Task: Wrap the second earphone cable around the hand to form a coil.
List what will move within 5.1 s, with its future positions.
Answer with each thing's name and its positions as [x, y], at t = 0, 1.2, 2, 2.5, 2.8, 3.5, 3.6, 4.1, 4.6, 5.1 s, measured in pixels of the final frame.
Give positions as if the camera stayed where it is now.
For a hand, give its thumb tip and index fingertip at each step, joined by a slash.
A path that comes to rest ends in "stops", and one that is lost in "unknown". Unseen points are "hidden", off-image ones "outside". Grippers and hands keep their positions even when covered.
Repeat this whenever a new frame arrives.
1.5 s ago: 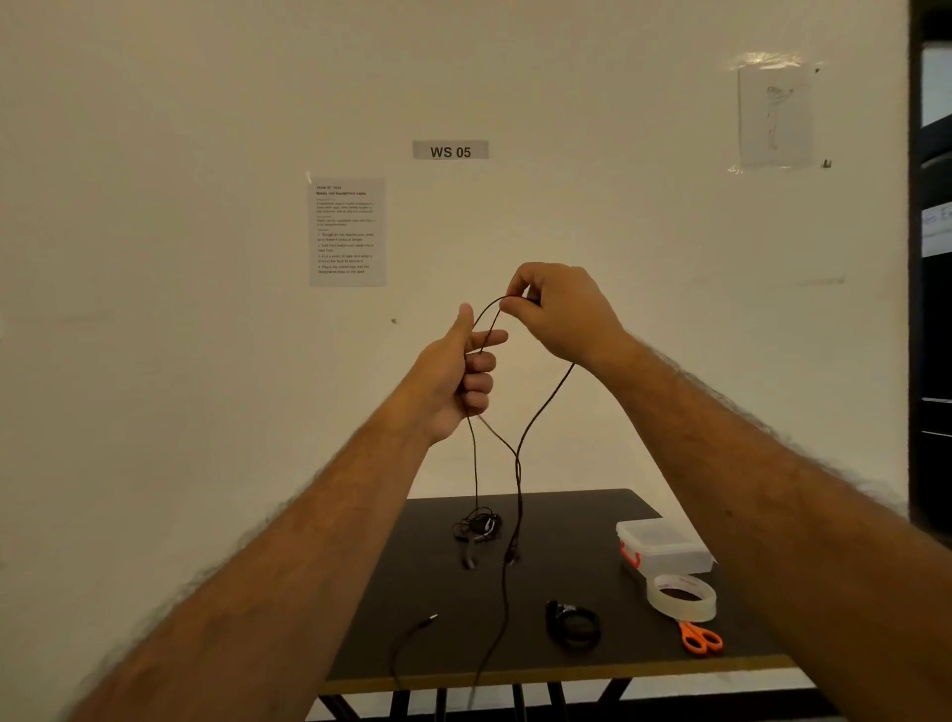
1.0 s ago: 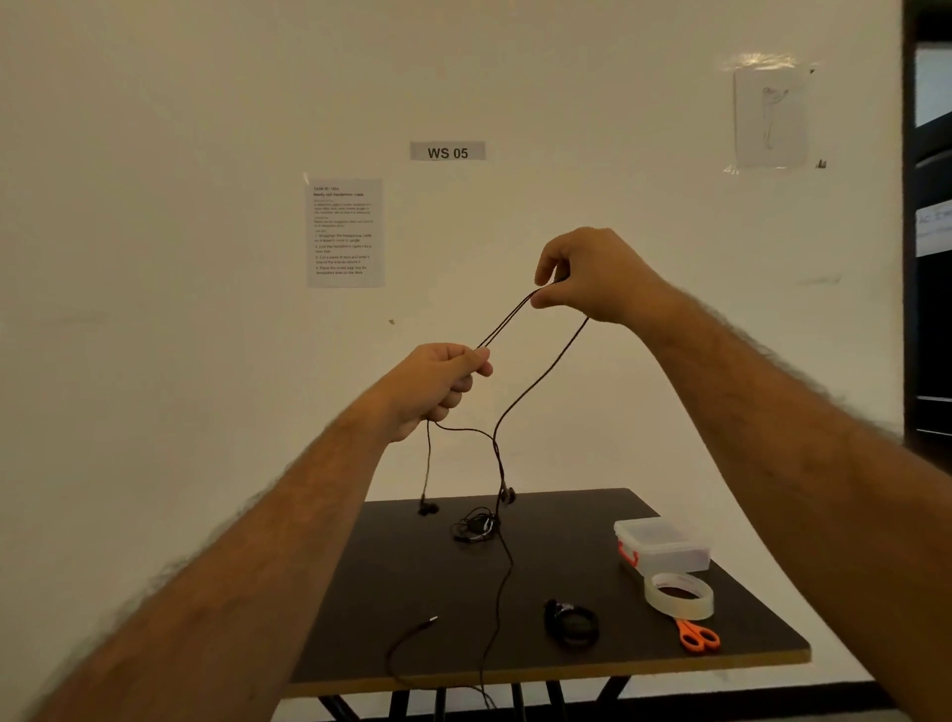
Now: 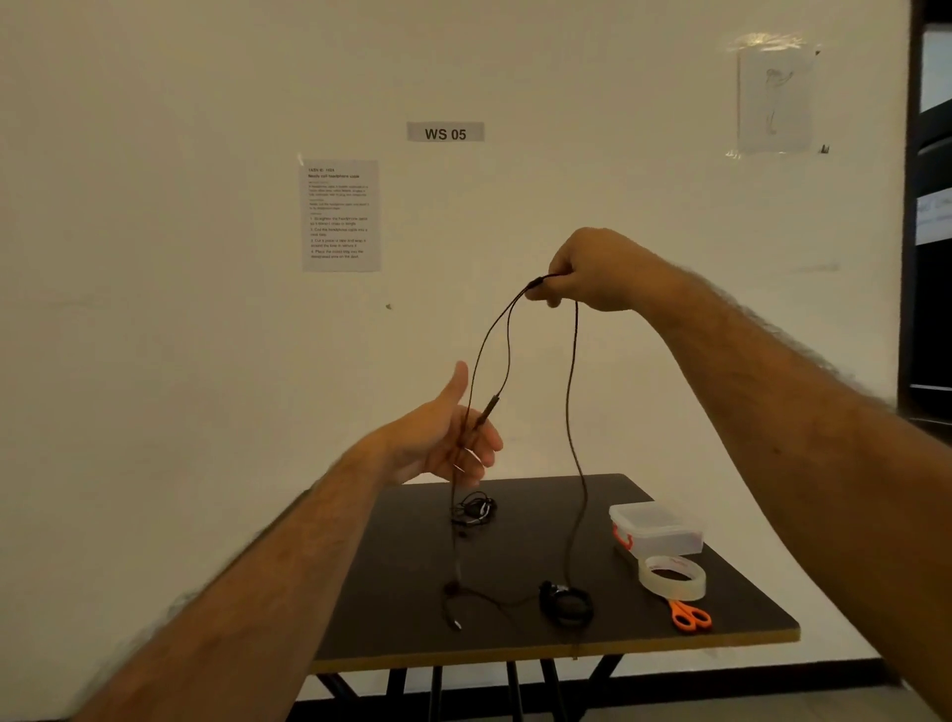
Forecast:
black earphone cable: [573, 357] [535, 353] [522, 373] [585, 427] [564, 493] [568, 535] [601, 509] [537, 574] [545, 539] [536, 568]
left hand: [470, 369]/[501, 450] [529, 332]/[518, 363] [512, 356]/[499, 398] [509, 389]/[498, 428] [504, 416]/[494, 458] [505, 473]/[505, 519] [493, 478]/[494, 524] [509, 494]/[506, 545] [491, 509]/[494, 553] [496, 535]/[499, 585]
right hand: [524, 290]/[553, 304] [535, 355]/[491, 322] [535, 373]/[535, 376] [516, 402]/[512, 396] [525, 443]/[504, 406] [520, 473]/[512, 465] [541, 433]/[540, 436] [499, 545]/[485, 508] [531, 472]/[523, 463] [517, 514]/[508, 519]

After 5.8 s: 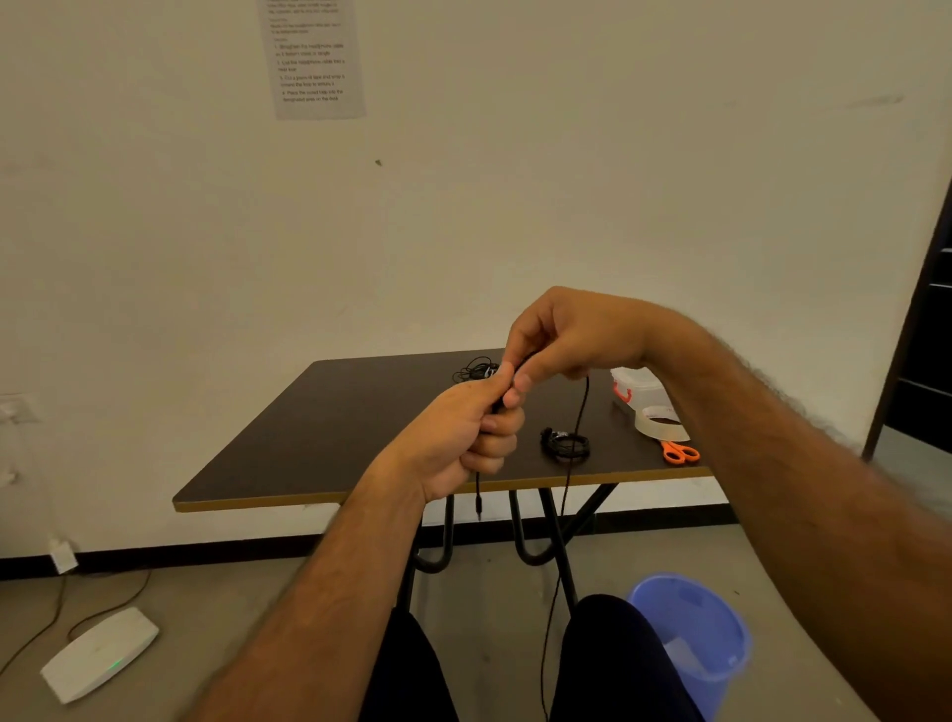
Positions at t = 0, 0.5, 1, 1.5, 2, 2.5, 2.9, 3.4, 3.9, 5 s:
black earphone cable: [583, 399] [549, 426] [499, 513] [490, 487] [512, 459] [517, 485] [510, 463] [488, 435] [502, 457] [501, 431]
left hand: [509, 362]/[513, 405] [512, 380]/[516, 439] [478, 383]/[492, 426] [487, 419]/[501, 443] [511, 431]/[522, 483] [531, 443]/[510, 493] [512, 427]/[522, 468] [493, 378]/[512, 401] [508, 416]/[519, 449] [501, 372]/[516, 402]
right hand: [515, 383]/[507, 378] [501, 358]/[501, 364] [483, 500]/[469, 519] [499, 499]/[486, 506] [528, 442]/[510, 441] [520, 451]/[506, 468] [521, 437]/[521, 464] [493, 489]/[484, 511] [510, 485]/[497, 490] [502, 473]/[491, 491]

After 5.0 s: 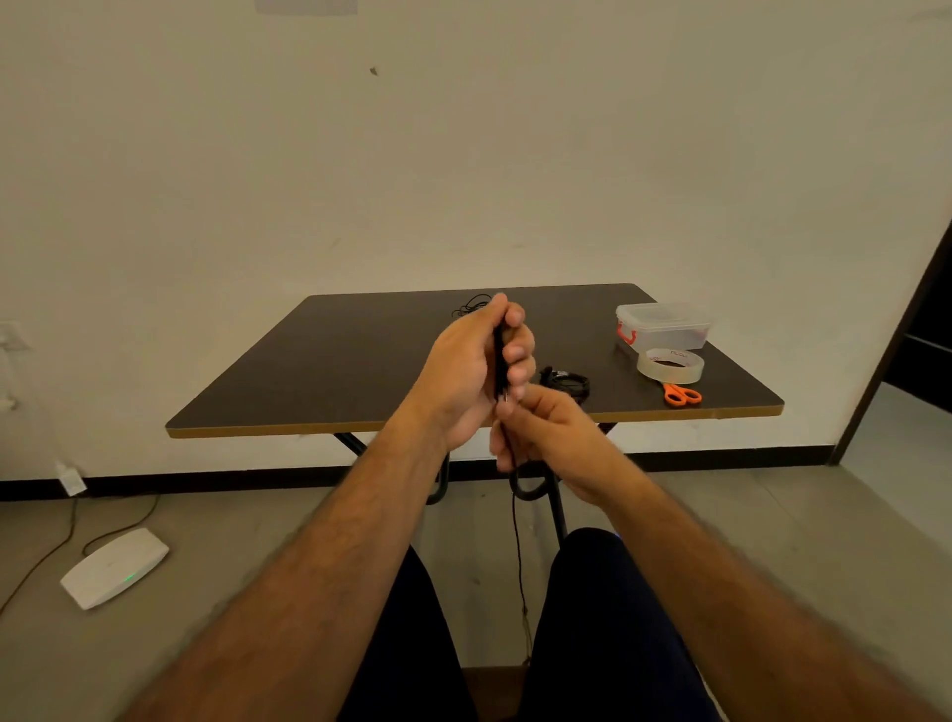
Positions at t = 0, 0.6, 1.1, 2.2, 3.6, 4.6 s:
black earphone cable: [500, 360] [492, 383] [511, 383] [486, 385] [484, 370] [517, 399]
left hand: [502, 296]/[517, 328] [491, 327]/[506, 368] [522, 334]/[524, 384] [486, 327]/[505, 363] [478, 304]/[509, 333] [525, 343]/[529, 407]
right hand: [499, 405]/[487, 423] [507, 390]/[499, 394] [525, 346]/[523, 340] [491, 410]/[479, 418] [489, 436]/[465, 442] [530, 368]/[528, 361]

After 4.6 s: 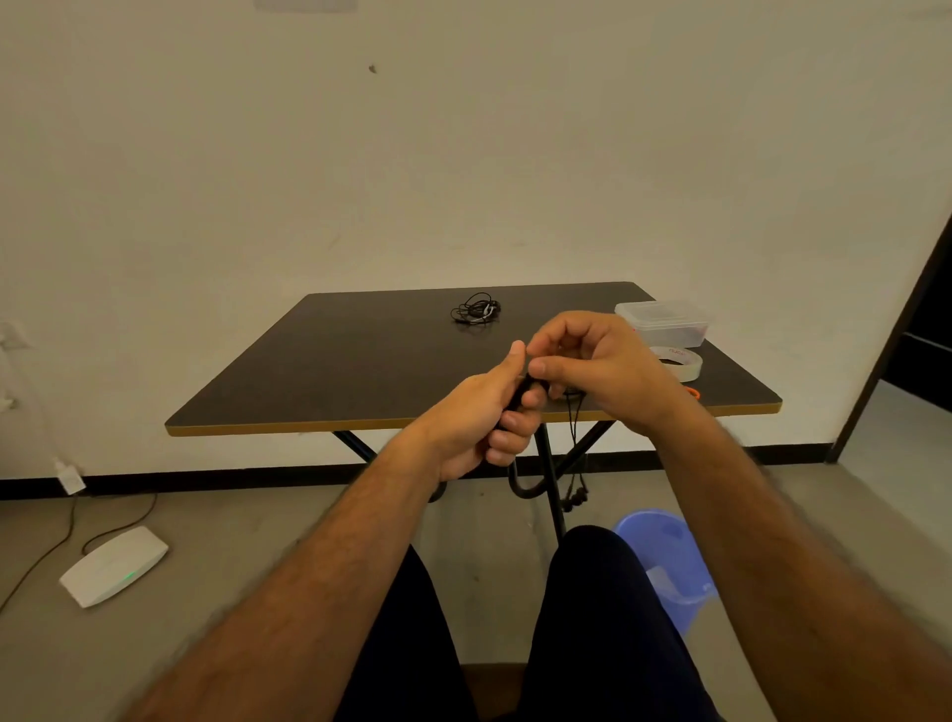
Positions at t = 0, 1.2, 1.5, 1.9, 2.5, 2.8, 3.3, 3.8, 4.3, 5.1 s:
black earphone cable: [516, 396] [497, 366] [475, 357] [508, 401] [496, 404] [494, 408] [492, 408] [480, 383] [469, 373] [467, 382]
left hand: [524, 340]/[528, 404] [504, 310]/[527, 326] [480, 318]/[502, 330] [517, 361]/[521, 407] [518, 369]/[497, 406] [513, 365]/[489, 403] [504, 356]/[492, 394] [480, 337]/[487, 372] [464, 354]/[467, 363] [458, 366]/[455, 378]
right hand: [529, 365]/[527, 358] [495, 423]/[478, 438] [489, 434]/[476, 404] [519, 388]/[522, 374] [532, 376]/[524, 362] [514, 387]/[497, 371] [503, 383]/[502, 379] [485, 358]/[488, 360] [474, 355]/[479, 355] [466, 363]/[475, 363]

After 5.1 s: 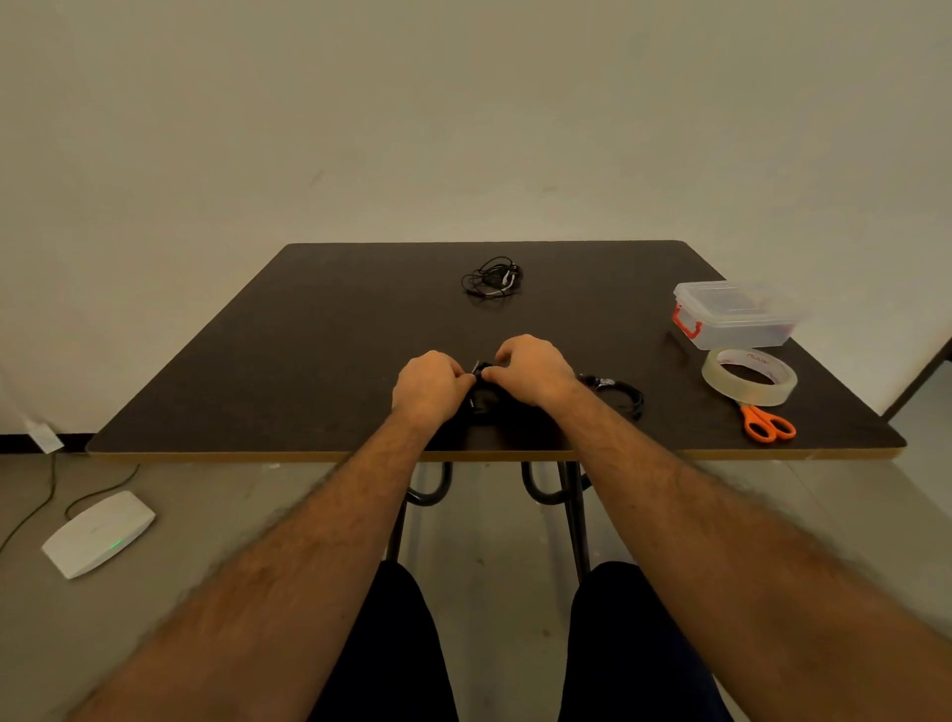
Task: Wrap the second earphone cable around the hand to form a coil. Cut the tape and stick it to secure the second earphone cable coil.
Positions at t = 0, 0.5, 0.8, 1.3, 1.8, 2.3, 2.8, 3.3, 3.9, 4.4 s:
orange-handled scissors: [759, 420] [759, 420] [759, 420] [759, 420] [750, 422] [760, 421] [767, 377] [782, 378] [812, 353] [784, 438]
roll of clear tape: [748, 377] [748, 377] [748, 377] [748, 377] [748, 377] [749, 377] [743, 383] [772, 383] [795, 394] [792, 387]
left hand: [472, 372]/[468, 387] [466, 360]/[462, 383] [486, 333]/[486, 339] [697, 380]/[687, 369] [720, 381]/[714, 374] [714, 377]/[709, 378] [716, 381]/[714, 385] [713, 379]/[709, 380] [706, 390]/[707, 395] [716, 392]/[720, 399]
right hand: [483, 368]/[494, 365] [520, 349]/[512, 352] [551, 336]/[544, 335] [772, 392]/[771, 388] [749, 422]/[761, 399] [768, 432]/[779, 411] [764, 391]/[767, 372] [780, 385]/[800, 373] [797, 358]/[803, 353] [781, 406]/[740, 456]

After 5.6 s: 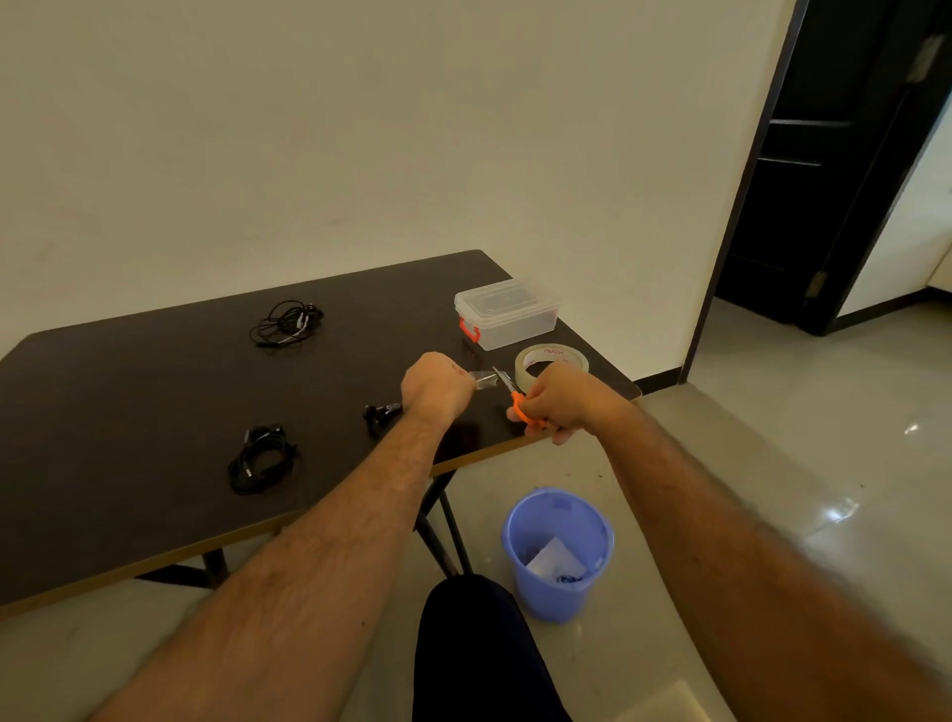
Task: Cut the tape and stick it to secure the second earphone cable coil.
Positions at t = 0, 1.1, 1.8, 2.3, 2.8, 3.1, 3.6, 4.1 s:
black earphone cable: [263, 460] [263, 460] [263, 460] [263, 460] [263, 457] [264, 460] [272, 456] [269, 429]
piece of clear tape: [485, 380] [456, 375] [275, 369] [243, 383] [286, 383] [287, 387] [243, 372] [240, 328]
left hand: [469, 377]/[465, 385] [441, 376]/[443, 376] [264, 385]/[268, 383] [220, 390]/[236, 395] [259, 449]/[226, 461] [244, 454]/[233, 460] [265, 427]/[265, 424] [260, 385]/[283, 415]
right hand: [507, 406]/[519, 417] [540, 410]/[551, 389] [274, 380]/[280, 379] [252, 377]/[252, 387] [293, 381]/[294, 390] [294, 385]/[293, 391] [254, 365]/[252, 372] [252, 322]/[259, 329]

